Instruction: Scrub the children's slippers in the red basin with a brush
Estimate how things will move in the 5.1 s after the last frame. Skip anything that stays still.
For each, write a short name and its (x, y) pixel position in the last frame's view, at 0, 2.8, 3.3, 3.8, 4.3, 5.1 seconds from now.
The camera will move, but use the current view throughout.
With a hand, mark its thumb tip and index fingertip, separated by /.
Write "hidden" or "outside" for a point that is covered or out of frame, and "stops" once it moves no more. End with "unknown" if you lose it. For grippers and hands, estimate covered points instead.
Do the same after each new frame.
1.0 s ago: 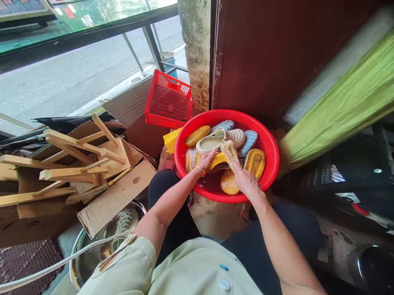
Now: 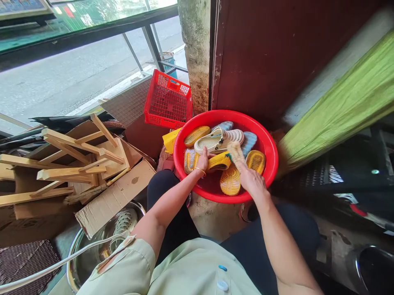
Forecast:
scrub brush with blue handle: (240, 162) (227, 183) (232, 169) (225, 182) (229, 175) (253, 176)
yellow dinosaur slipper: (217, 161) (216, 143) (223, 149) (220, 149) (225, 152) (229, 155)
left hand: (204, 147)/(218, 156) (209, 147)/(212, 144) (219, 151)/(220, 146) (215, 149)/(217, 145) (221, 154)/(223, 150) (225, 162)/(224, 153)
right hand: (244, 174)/(240, 161) (229, 189)/(223, 177) (230, 169)/(231, 158) (220, 179)/(219, 170) (224, 165)/(221, 162) (252, 178)/(251, 169)

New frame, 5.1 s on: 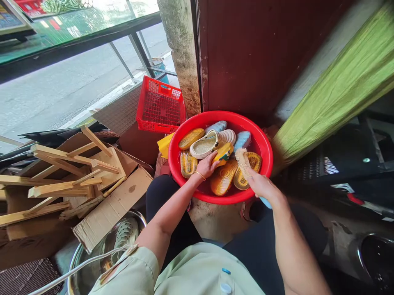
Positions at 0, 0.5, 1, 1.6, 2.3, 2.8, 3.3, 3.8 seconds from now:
scrub brush with blue handle: (249, 174) (241, 174) (240, 170) (232, 154) (232, 158) (227, 172) (226, 178) (249, 176)
yellow dinosaur slipper: (222, 155) (217, 156) (216, 160) stops
yellow clog with teal insole: hidden hidden hidden (217, 167) (214, 154) (215, 153) (204, 149) hidden
left hand: (220, 162)/(219, 154) (215, 160)/(215, 155) (222, 188)/(222, 170) (217, 167)/(219, 164) (209, 150)/(219, 152) (208, 148)/(215, 149) (202, 143)/(203, 140) (231, 178)/(233, 168)
right hand: (247, 176)/(246, 167) (242, 176)/(240, 166) (242, 177)/(240, 166) (235, 170)/(233, 152) (228, 164)/(231, 153) (225, 174)/(221, 163) (228, 184)/(223, 175) (247, 182)/(246, 175)

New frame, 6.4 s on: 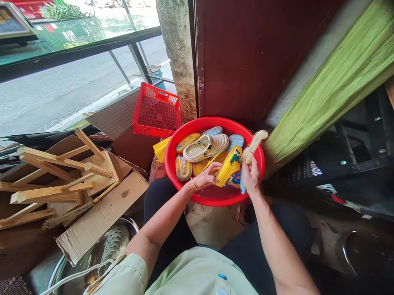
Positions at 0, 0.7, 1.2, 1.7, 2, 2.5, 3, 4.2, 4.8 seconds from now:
scrub brush with blue handle: (248, 156) (231, 156) (234, 159) (217, 183) (218, 183) (220, 183) (221, 183) (229, 174) (232, 173)
yellow dinosaur slipper: (229, 166) (214, 159) (216, 161) (207, 149) (207, 149) (212, 156) (212, 156) hidden (206, 172)
left hand: (218, 182)/(222, 168) (214, 167)/(214, 156) (217, 173)/(215, 161) (196, 148)/(207, 151) (198, 149)/(208, 152) (208, 156)/(208, 155) (207, 157)/(209, 157) unknown
right hand: (244, 165)/(250, 154) (233, 168)/(229, 157) (235, 167)/(233, 158) (217, 190)/(210, 177) (216, 186)/(212, 176) (214, 179)/(210, 173) (219, 182)/(216, 172) (230, 181)/(227, 172) (234, 179)/(231, 170)

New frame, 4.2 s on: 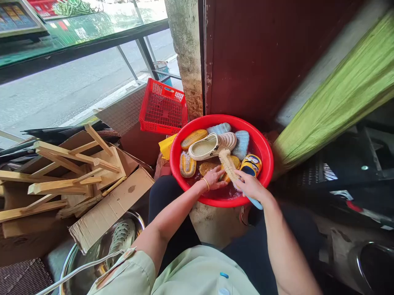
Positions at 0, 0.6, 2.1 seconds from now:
scrub brush with blue handle: (235, 175) (239, 174) (225, 166)
white perforated clog: (204, 147) (204, 148) (228, 155)
right hand: (236, 182)/(233, 172) (241, 181)/(237, 171) (231, 178)/(225, 166)

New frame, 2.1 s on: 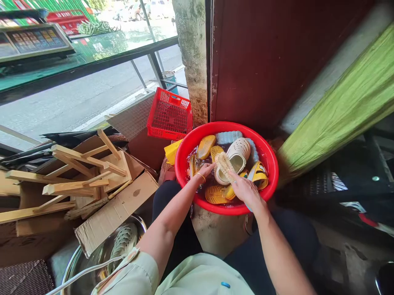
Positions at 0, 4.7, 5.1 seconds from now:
scrub brush with blue handle: (229, 172) (244, 165) (241, 166)
yellow dinosaur slipper: (234, 187) (231, 172) (228, 175)
white perforated clog: (233, 161) (228, 153) (228, 153)
left hand: (218, 163)/(215, 169) (229, 185)/(230, 169) (225, 183)/(227, 172)
right hand: (235, 184)/(229, 172) (245, 175)/(245, 163) (243, 176)/(242, 165)

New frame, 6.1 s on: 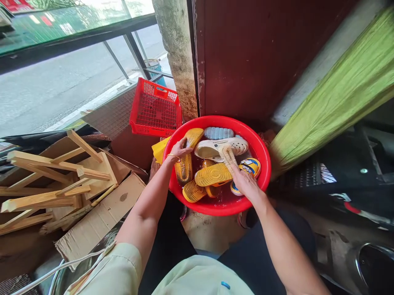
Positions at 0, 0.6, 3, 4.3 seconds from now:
scrub brush with blue handle: (233, 165) (234, 165) (252, 171) (231, 165)
plain yellow slipper: (191, 139) (201, 152) (214, 158) (215, 166)
yellow cartoon clog with blue insole: (183, 168) (183, 168) (183, 168) (195, 163)
left hand: (192, 150)/(188, 138) (194, 162)/(202, 157) (207, 160)/(212, 167) (192, 158)/(196, 149)
right hand: (235, 176)/(231, 163) (233, 172)/(232, 159) (248, 176)/(248, 164) (229, 172)/(227, 161)

